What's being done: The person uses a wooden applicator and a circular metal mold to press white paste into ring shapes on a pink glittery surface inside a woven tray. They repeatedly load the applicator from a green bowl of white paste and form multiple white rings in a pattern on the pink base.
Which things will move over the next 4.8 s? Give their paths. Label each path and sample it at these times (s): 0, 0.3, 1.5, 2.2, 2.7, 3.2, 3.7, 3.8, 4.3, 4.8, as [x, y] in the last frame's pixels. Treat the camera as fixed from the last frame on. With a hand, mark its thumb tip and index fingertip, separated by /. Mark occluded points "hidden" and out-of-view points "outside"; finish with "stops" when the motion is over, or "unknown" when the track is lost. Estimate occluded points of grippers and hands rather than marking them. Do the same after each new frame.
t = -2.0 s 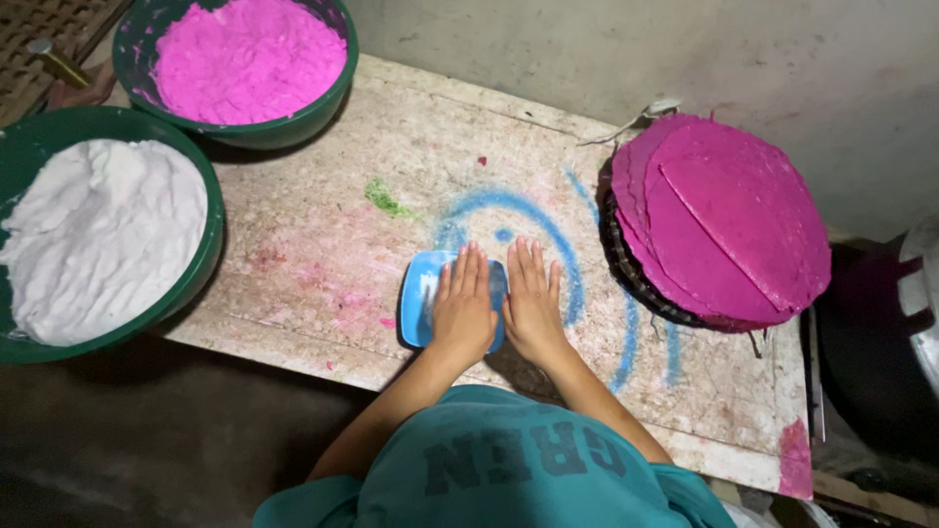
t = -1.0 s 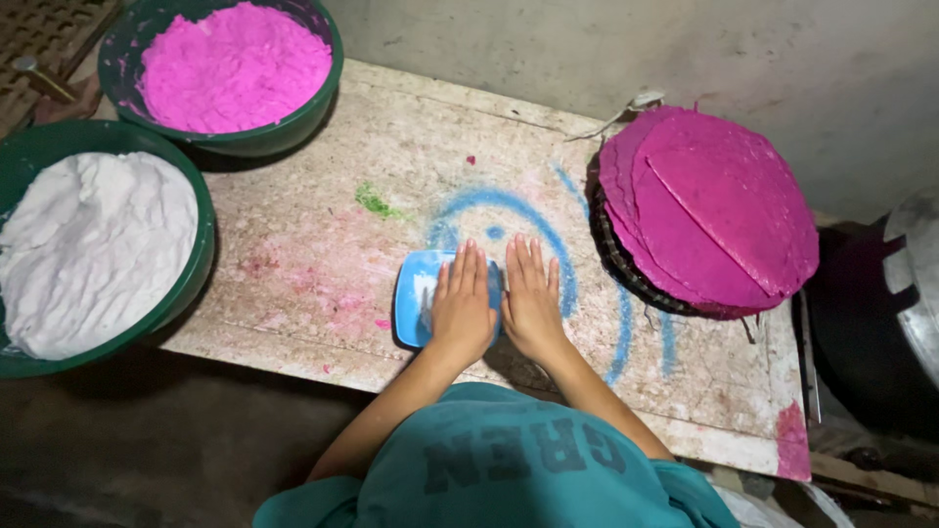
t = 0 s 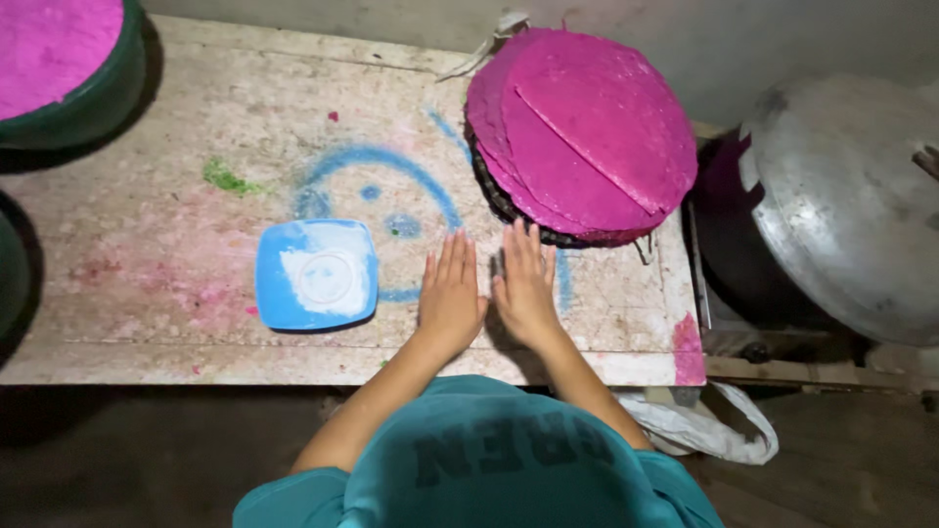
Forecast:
stack of pink round sheets: [581, 136] [586, 122] [511, 127] [449, 196] [425, 155] [425, 155] [398, 159] [431, 165] [465, 146] [496, 177]
stack of dark woven trays: [506, 205] [506, 205] [506, 205] [506, 205] [631, 144] [626, 146] [774, 156] [783, 171] [617, 269] [568, 336]
red-rimmed woven tray with string handles: hidden hidden hidden [689, 139] [656, 138] [656, 138] [809, 150] [819, 169] [638, 278] [583, 341]
blue-rimmed woven disc: hidden hidden hidden [691, 131] [658, 130] [657, 130] [811, 142] [821, 160] [636, 274] [585, 336]
left hand: [482, 298]/[465, 241] [499, 217]/[489, 191] [435, 233]/[430, 212] [403, 285]/[403, 259] [389, 277]/[392, 250] [385, 273]/[381, 245] [372, 275]/[343, 247] [391, 256]/[370, 234] [446, 230]/[448, 221] [472, 287]/[468, 277]
right hand: [499, 279]/[512, 230] [645, 194]/[670, 185] [694, 186]/[688, 157] [591, 209]/[585, 188] [686, 202]/[684, 203] [671, 186]/[675, 180] [818, 242]/[846, 236] [861, 278]/[897, 252] [683, 376]/[707, 359] [632, 409]/[645, 400]

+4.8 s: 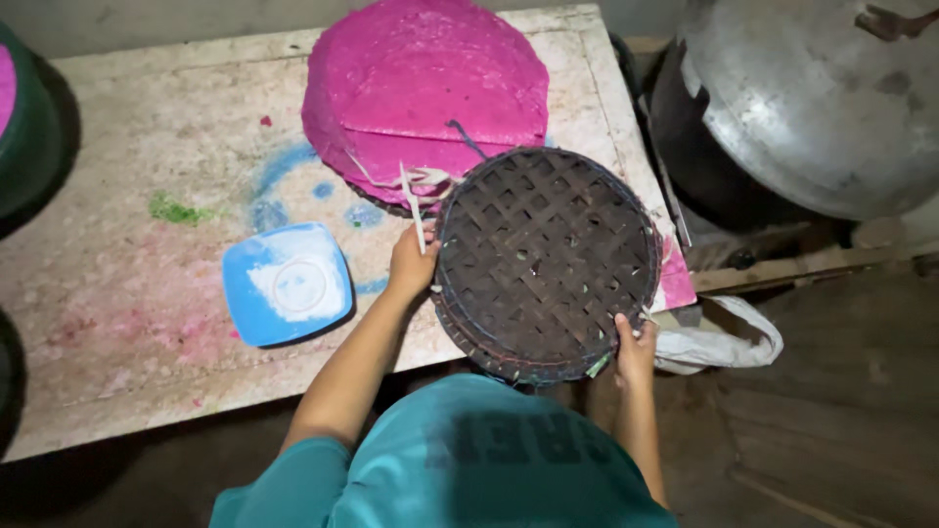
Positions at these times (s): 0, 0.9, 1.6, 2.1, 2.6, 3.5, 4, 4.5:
stack of dark woven trays: [546, 264] [544, 294] stops
red-rimmed woven tray with string handles: [546, 260] [482, 288] [508, 291] [515, 284] [525, 259] outside outside [4, 337]
blue-rimmed woven disc: [546, 254] [493, 275] [518, 279] [518, 278] [544, 249] [564, 225] [528, 235] [528, 235]
single pink round sheet: hidden hidden hidden hidden hidden [438, 118] [438, 118] [390, 95]
left hand: [436, 239]/[431, 231] [290, 161]/[316, 165] [323, 246]/[336, 226] [419, 312]/[415, 292] [409, 288]/[400, 267] outside outside outside
right hand: [619, 316]/[634, 306] [795, 259]/[778, 248] [625, 271]/[636, 257] [618, 260]/[621, 261] [662, 231]/[658, 214] [571, 267]/[580, 255] [441, 246]/[453, 229] [427, 132]/[448, 111]

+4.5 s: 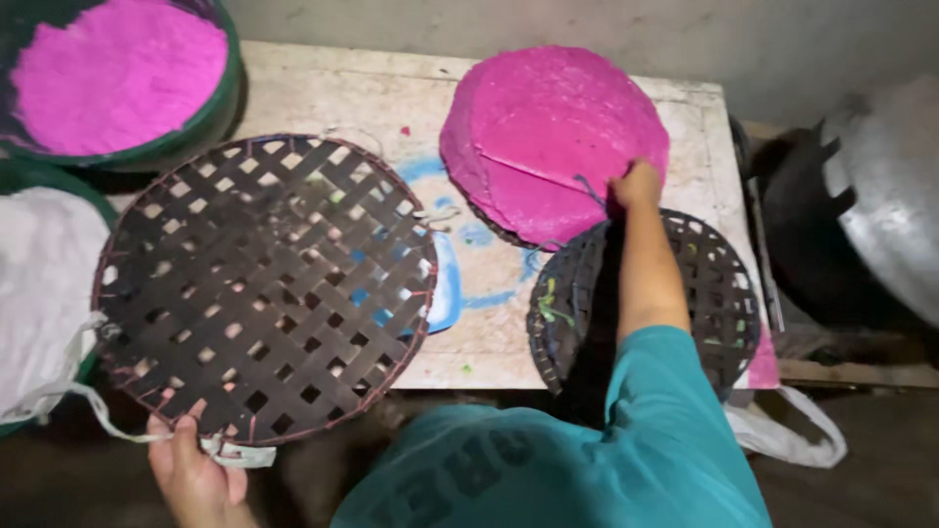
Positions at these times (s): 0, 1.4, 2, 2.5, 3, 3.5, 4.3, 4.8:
red-rimmed woven tray with string handles: [267, 287] [408, 244] [257, 212] [211, 250] [206, 239] [395, 262] [420, 256] [423, 250]
single pink round sheet: [565, 129] hidden [231, 205] [171, 254] [174, 239] [381, 251] [410, 254] [415, 250]
white ring mold: [439, 300] [439, 300] [439, 300] [425, 268] [443, 272] [426, 258] [391, 274] [391, 274]
left hand: [187, 421]/[172, 392] [316, 321]/[307, 305] [166, 300]/[144, 290] [122, 384]/[102, 359] [129, 377]/[108, 350] [285, 332]/[281, 313] [320, 299]/[302, 286] [370, 345]/[387, 331]

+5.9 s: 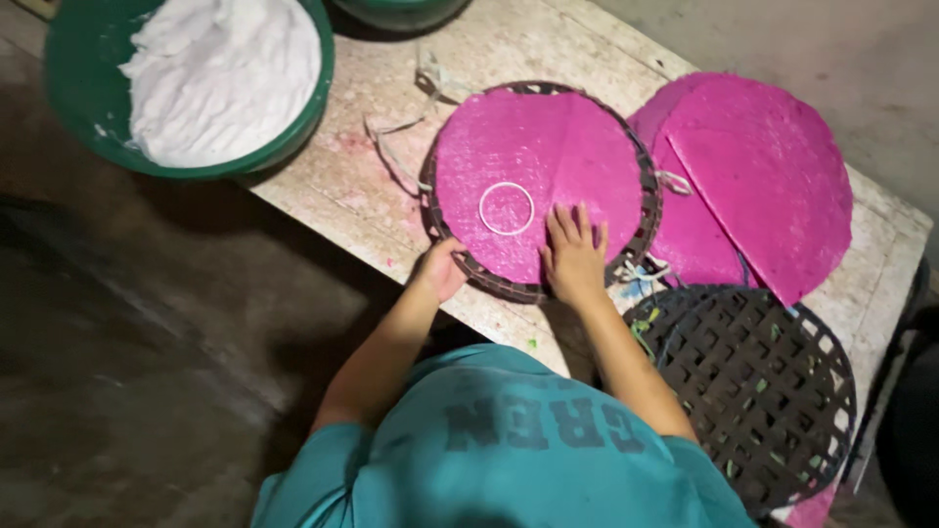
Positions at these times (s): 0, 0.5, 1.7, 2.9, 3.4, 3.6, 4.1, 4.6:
red-rimmed woven tray with string handles: [540, 191] [544, 215] stops
single pink round sheet: [538, 185] [545, 212] stops
left hand: [464, 246]/[475, 235] [417, 296]/[430, 280] outside [54, 147]/[52, 132] outside [54, 189]/[71, 174] outside outside
right hand: [545, 251]/[556, 214] [526, 190]/[530, 164] [283, 88]/[282, 76] outside outside [193, 8]/outside [22, 206]/[13, 100] outside

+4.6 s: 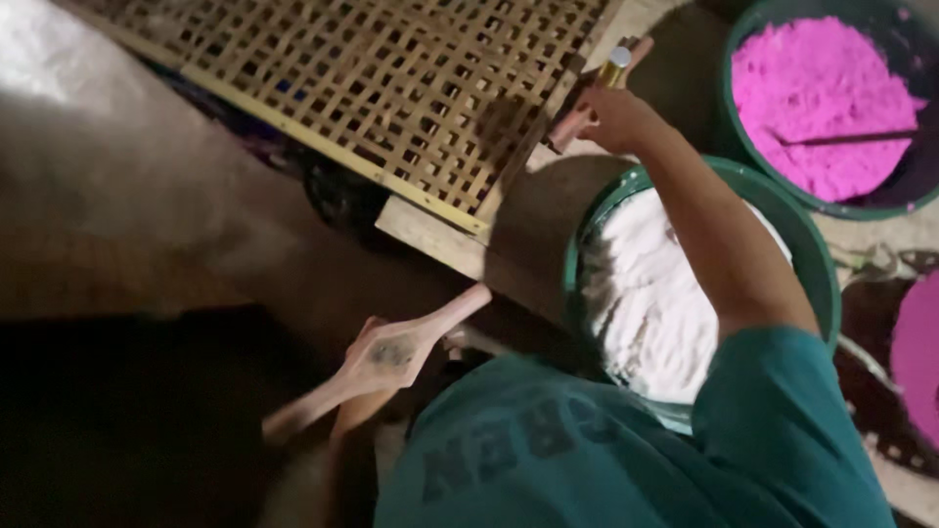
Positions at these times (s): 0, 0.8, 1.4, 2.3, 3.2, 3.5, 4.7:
wooden press with brass cylinder: [386, 356] [359, 313] [387, 267] [370, 120] [366, 92] [367, 89] [372, 1]
wooden press with brass cylinder: [602, 91] [624, 69] [612, 97] [624, 60] [415, 74] [414, 61] outside
reddish wooden spatula: hidden hidden [645, 25] [645, 25] [574, 53] [571, 11] outside
left hand: [412, 344]/[403, 318] [382, 287]/[381, 266] [417, 259]/[416, 235] [382, 145]/[393, 127] [381, 123]/[392, 106] [370, 133]/[380, 122] [404, 21]/[408, 26]
right hand: [578, 135]/[580, 109] [628, 150]/[633, 150] [585, 129]/[609, 149] [585, 89]/[628, 95] [540, 42]/[553, 39] [533, 75]/[521, 78] outside

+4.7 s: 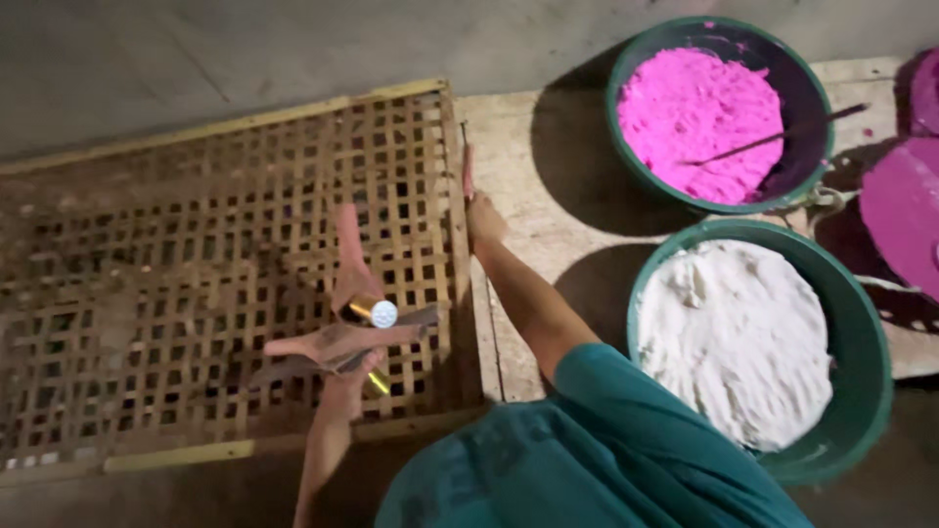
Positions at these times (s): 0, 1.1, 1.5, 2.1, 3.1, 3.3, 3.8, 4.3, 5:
wooden press with brass cylinder: [345, 348] [487, 246] [457, 246] [757, 404] [701, 468] [660, 510] [631, 452] [657, 453] [711, 371]
wooden press with brass cylinder: [357, 286] [502, 219] [514, 221] [528, 246] stops
reddish wooden spatula: [468, 164] [816, 348] outside outside [848, 261] [731, 268] [700, 311] [778, 376] [885, 383]
left hand: [381, 339]/[383, 332] [509, 274]/[493, 246] [520, 265]/[493, 231] [791, 381]/[766, 335] [746, 458]/[741, 448] [687, 474]/[673, 465] [659, 423]/[650, 415] [680, 423]/[642, 432] [740, 378]/[698, 353]
right hand: [472, 183]/[474, 189] [760, 399]/[766, 393] outside outside [837, 259]/[818, 239] [771, 268]/[739, 253] [719, 312]/[687, 298] [823, 363]/[775, 362] [926, 351]/[895, 338]

